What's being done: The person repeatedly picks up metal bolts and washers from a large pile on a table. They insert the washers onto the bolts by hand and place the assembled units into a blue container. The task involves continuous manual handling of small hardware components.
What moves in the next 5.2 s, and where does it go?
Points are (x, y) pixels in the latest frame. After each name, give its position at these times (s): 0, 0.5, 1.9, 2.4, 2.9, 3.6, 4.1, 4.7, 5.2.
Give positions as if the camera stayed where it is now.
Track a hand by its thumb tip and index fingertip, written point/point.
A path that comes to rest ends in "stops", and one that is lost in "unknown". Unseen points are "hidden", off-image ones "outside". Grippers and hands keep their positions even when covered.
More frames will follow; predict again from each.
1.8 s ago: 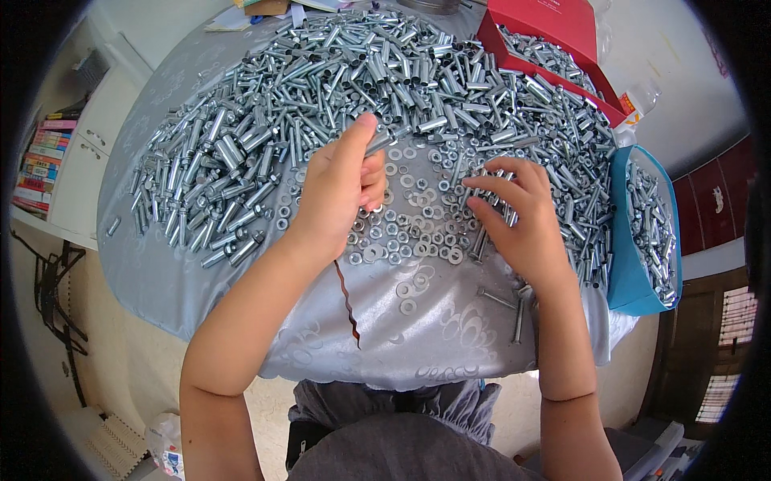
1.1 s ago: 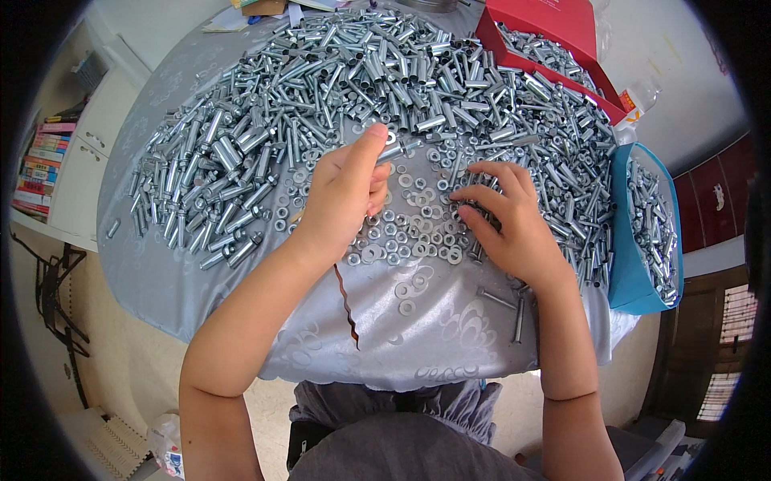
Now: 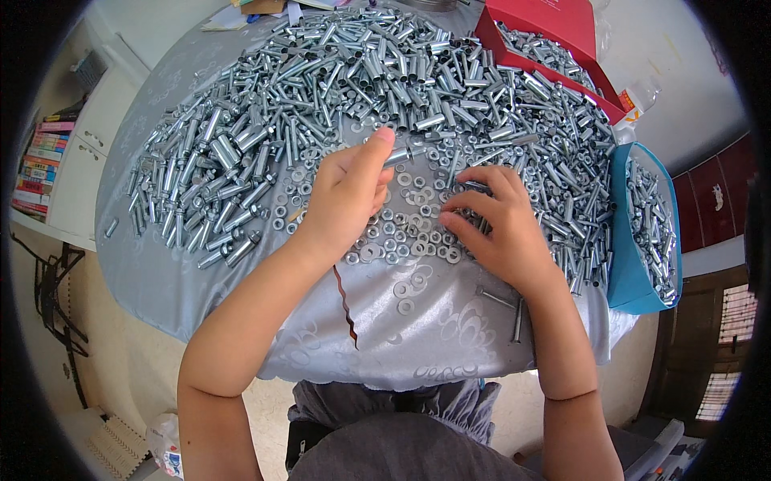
steel bolt with sleeve and washer: (398, 155) (398, 156) (437, 207) (445, 220) (422, 183) (430, 193) (437, 207) (446, 229) (449, 244)
small lock washer: hidden hidden (457, 208) (459, 223) (435, 183) (443, 193) (451, 208) (459, 231) (463, 249)
steel hex nut: hidden hidden hidden hidden hidden (475, 204) (471, 215) (474, 233) (476, 255)
left hand: (384, 130)/(365, 185) (386, 134)/(365, 184) (431, 177)/(398, 233) (443, 190)/(414, 245) (411, 157)/(384, 206) (422, 166)/(391, 221) (430, 180)/(398, 234) (443, 198)/(412, 250) (447, 209)/(436, 260)
right hand: (460, 217)/(461, 206) (465, 221)/(455, 206) (463, 222)/(461, 203) (454, 250)/(460, 211) (456, 243)/(441, 230) (473, 216)/(481, 195) (475, 227)/(483, 205) (476, 234)/(469, 214) (478, 258)/(468, 235)

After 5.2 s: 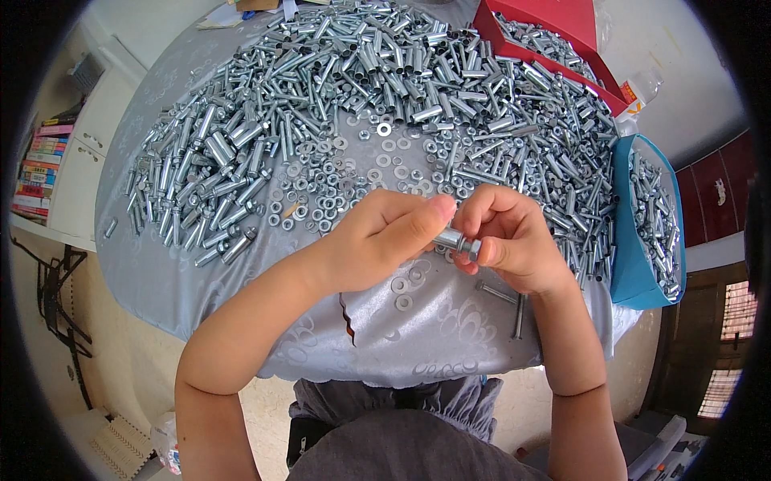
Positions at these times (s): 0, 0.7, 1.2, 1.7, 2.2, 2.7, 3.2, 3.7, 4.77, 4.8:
steel bolt with sleeve and washer: (447, 238) (446, 210) (454, 227) (453, 223) (454, 226) (455, 231) (452, 223) (450, 221) (435, 210) (435, 211)
small lock washer: (461, 243) (458, 211) (465, 229) (464, 223) (467, 227) (466, 232) (463, 225) hidden hidden hidden
steel hex nut: (475, 249) (471, 212) (476, 231) (474, 223) (476, 229) (474, 234) (470, 228) (462, 223) hidden hidden
left hand: (444, 201)/(435, 254) (439, 185)/(411, 225) (452, 213)/(431, 230) (450, 204)/(420, 234) (449, 206)/(425, 237) (453, 209)/(429, 238) (448, 202)/(414, 237) (448, 203)/(418, 235) (458, 216)/(433, 226) (457, 218)/(432, 226)
right hand: (477, 253)/(467, 229) (460, 226)/(470, 210) (477, 205)/(475, 258) (483, 205)/(481, 291) (453, 245)/(474, 275) (459, 226)/(475, 247) (456, 245)/(476, 252) (461, 221)/(466, 243) (470, 208)/(471, 234) (470, 208)/(471, 236)

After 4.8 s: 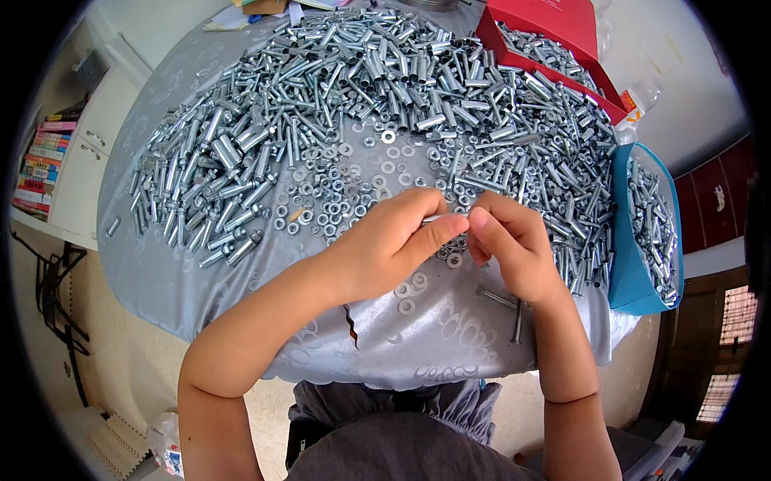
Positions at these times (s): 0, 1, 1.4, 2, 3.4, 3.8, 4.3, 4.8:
long steel bolt: hidden hidden hidden hidden (577, 174) (564, 175) (506, 194) (498, 197)
steel sleeve tube: hidden (432, 121) (432, 121) (432, 121) (432, 121) (432, 121) (432, 121) (437, 140)
left hand: (460, 224)/(435, 232) (194, 102)/(212, 111) (187, 101)/(223, 94) (308, 95)/(314, 89) (392, 160)/(386, 145) (406, 152)/(402, 131) (415, 135)/(409, 117) (426, 156)/(420, 139)
right hand: (472, 215)/(472, 242) (533, 171)/(529, 199) (551, 165)/(546, 192) (494, 202)/(495, 184) (561, 168)/(565, 156) (548, 172)/(551, 161) (500, 200)/(500, 187) (492, 205)/(489, 191)

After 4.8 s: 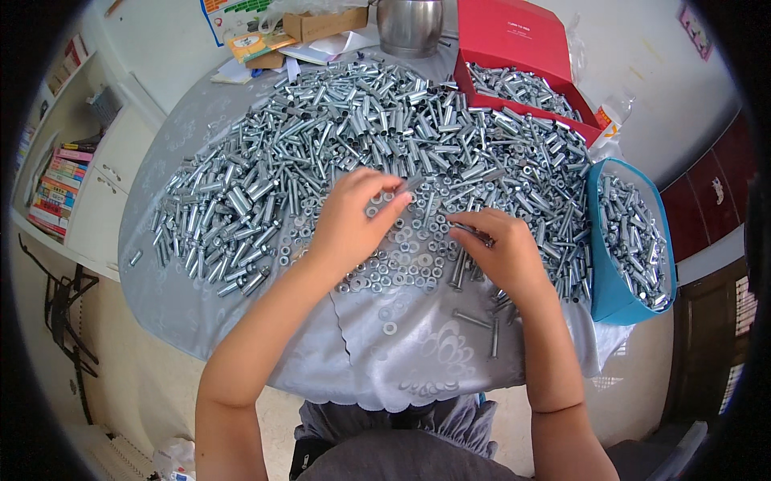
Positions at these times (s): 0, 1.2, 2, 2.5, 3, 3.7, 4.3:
long steel bolt: (467, 230) (431, 238) (440, 243) (437, 234) (416, 251) (391, 218) (425, 248)
steel sleeve tube: (407, 186) (398, 232) (405, 245) (399, 252) (404, 259) (386, 220) (416, 248)
left hand: (401, 200)/(396, 185) (413, 241)/(415, 222) (411, 252)/(400, 238) (408, 259)/(390, 252) (416, 264)/(405, 254) (403, 232)/(397, 228) (413, 236)/(399, 260)
right hand: (462, 237)/(459, 225) (436, 250)/(440, 234) (440, 254)/(443, 237) (448, 243)/(445, 229) (439, 254)/(430, 239) (433, 263)/(433, 209) (434, 257)/(437, 249)

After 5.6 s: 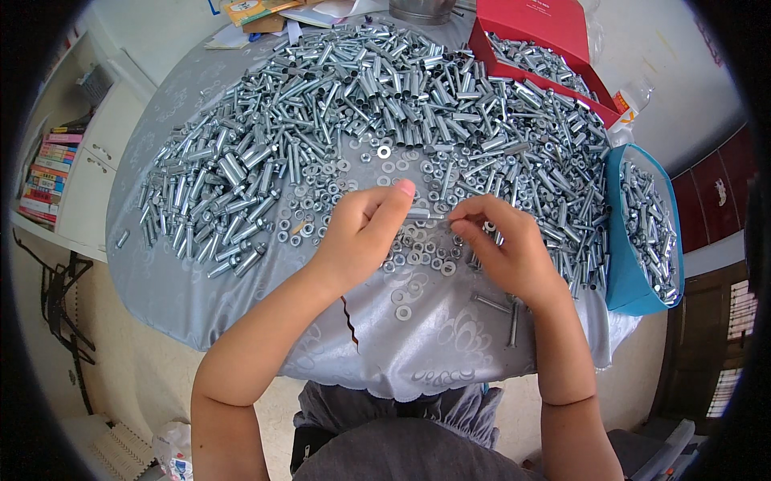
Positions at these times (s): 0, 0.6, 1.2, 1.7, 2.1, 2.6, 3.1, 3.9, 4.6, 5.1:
long steel bolt: (426, 215) (432, 222) (435, 223) (433, 223) (434, 222) (425, 215) (433, 227) (444, 241) (292, 136) (324, 136)
steel sleeve tube: (418, 214) (425, 220) (428, 222) (427, 222) (428, 221) (418, 214) (428, 226) (437, 239) (293, 143) (320, 142)
flat steel washer: (449, 218) (455, 223) (453, 222) (453, 224) (456, 223) (446, 223) (442, 229) (452, 242) (292, 127) (329, 128)
left hand: (404, 187)/(381, 234) (415, 193)/(391, 240) (418, 196)/(395, 244) (419, 197)/(395, 241) (417, 195)/(393, 241) (406, 179)/(393, 231) (418, 196)/(399, 245) (427, 201)/(416, 254) (291, 125)/(291, 176) (314, 123)/(311, 178)
right hand: (464, 229)/(462, 218) (469, 225)/(466, 215) (466, 227)/(462, 218) (464, 227)/(461, 214) (467, 225)/(465, 212) (448, 245)/(454, 204) (447, 244)/(450, 219) (440, 263)/(450, 215) (456, 225)/(452, 209) (413, 207)/(406, 195)

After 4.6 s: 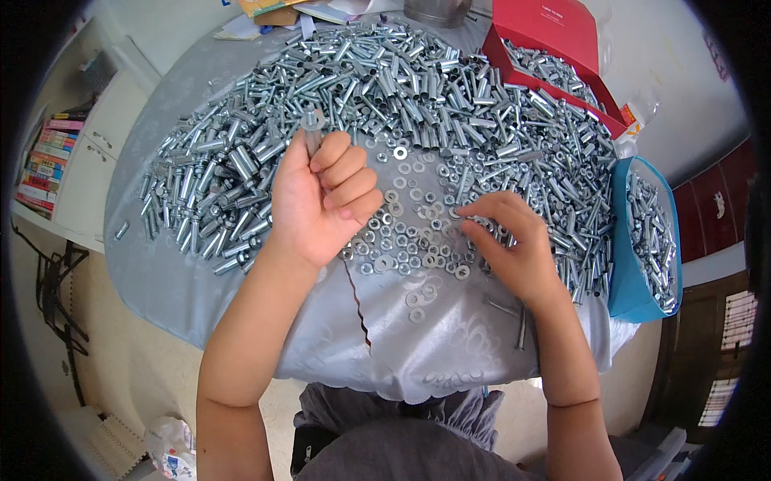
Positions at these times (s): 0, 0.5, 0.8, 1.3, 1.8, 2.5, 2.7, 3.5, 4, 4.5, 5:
long steel bolt: (313, 130) (347, 133) (379, 152) (449, 226) (446, 226) (422, 199) (423, 198) (433, 207) (446, 220) (449, 224) (445, 233)
steel sleeve tube: (313, 137) (342, 138) (373, 156) (443, 226) (440, 226) (417, 198) (418, 198) (429, 207) (441, 220) (446, 224) (442, 232)
flat steel washer: (313, 120) (353, 124) (387, 146) (459, 227) (455, 227) (431, 199) (431, 198) (444, 207) (455, 220) hidden hidden
small lock washer: hidden (414, 199) (430, 200) (473, 228) (463, 227) (435, 199) (435, 199) (447, 207) (459, 221) hidden hidden
steel hex nut: hidden hidden hidden hidden hidden hidden hidden (455, 207) (465, 220) (465, 228) hidden
left hand: (312, 118)/(311, 172) (336, 118)/(331, 175) (367, 131)/(350, 192) (442, 188)/(412, 239) (439, 190)/(416, 238) (416, 164)/(379, 217) (415, 168)/(380, 219) (425, 175)/(397, 222) (433, 187)/(415, 240) (440, 201)/(424, 243) (439, 198)/(421, 250)
right hand: (472, 229)/(469, 213) (428, 209)/(421, 196) (439, 211)/(440, 198) (479, 237)/(476, 222) (468, 231)/(474, 218) (456, 246)/(448, 230) (454, 242)/(443, 224) (462, 230)/(469, 202) (465, 232)/(468, 209) (457, 228)/(456, 240) (443, 252)/(455, 245)

